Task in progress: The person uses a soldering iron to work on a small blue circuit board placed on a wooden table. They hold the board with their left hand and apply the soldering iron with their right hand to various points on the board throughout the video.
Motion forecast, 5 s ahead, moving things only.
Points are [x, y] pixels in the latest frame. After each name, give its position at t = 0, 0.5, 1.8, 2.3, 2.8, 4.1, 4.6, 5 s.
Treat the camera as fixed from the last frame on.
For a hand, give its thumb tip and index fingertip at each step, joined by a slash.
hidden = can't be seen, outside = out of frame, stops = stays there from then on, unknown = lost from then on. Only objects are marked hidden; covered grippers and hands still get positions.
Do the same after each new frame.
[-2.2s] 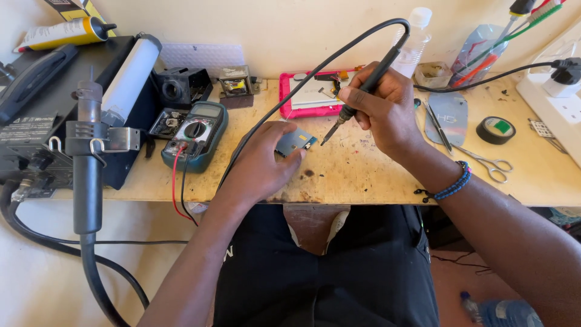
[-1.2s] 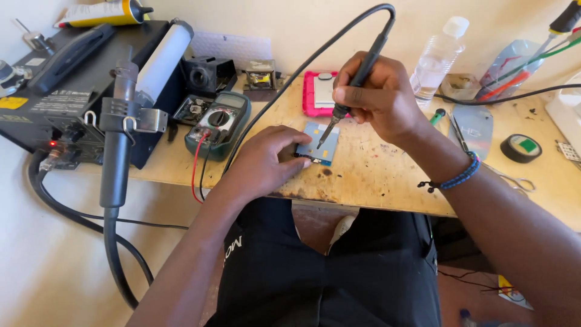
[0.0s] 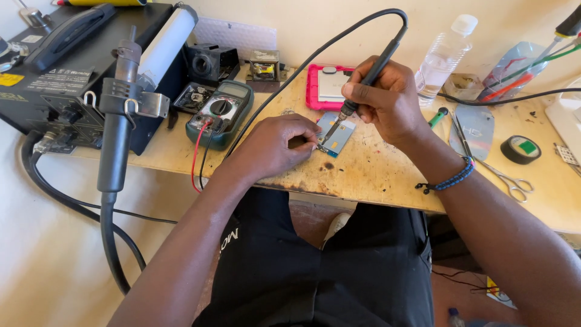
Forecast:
black soldering iron: [364, 86] [360, 90] [356, 94] [357, 94] [357, 97] [361, 95] stops
right hand: [343, 87]/[353, 90] [337, 93]/[347, 99] [332, 99]/[342, 100] [333, 100]/[343, 100] [332, 103]/[342, 103] [336, 104]/[345, 101] stops

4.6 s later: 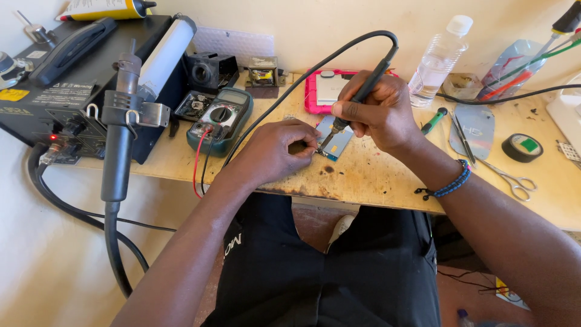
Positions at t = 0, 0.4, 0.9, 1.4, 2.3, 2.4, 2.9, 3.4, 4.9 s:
right hand: [334, 107]/[342, 104] [335, 106]/[343, 103] [332, 108]/[344, 105] [329, 118]/[340, 110] [330, 112]/[342, 111] stops

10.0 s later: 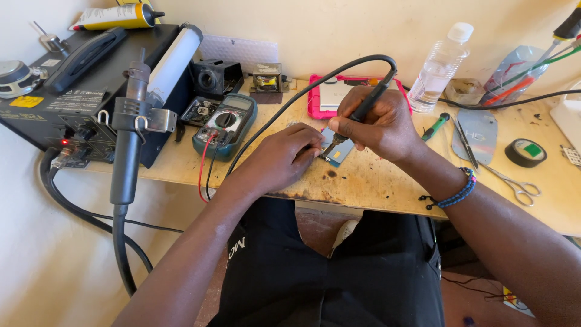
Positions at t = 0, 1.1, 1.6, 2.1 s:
black soldering iron: [360, 112] [380, 86] [407, 65] [374, 54]
left hand: [317, 150]/[317, 149] [306, 141]/[319, 140] [296, 124]/[304, 119] [333, 137]/[318, 150]
right hand: [331, 121]/[342, 122] [358, 85]/[364, 90] [389, 60]/[396, 67] [360, 51]/[360, 58]

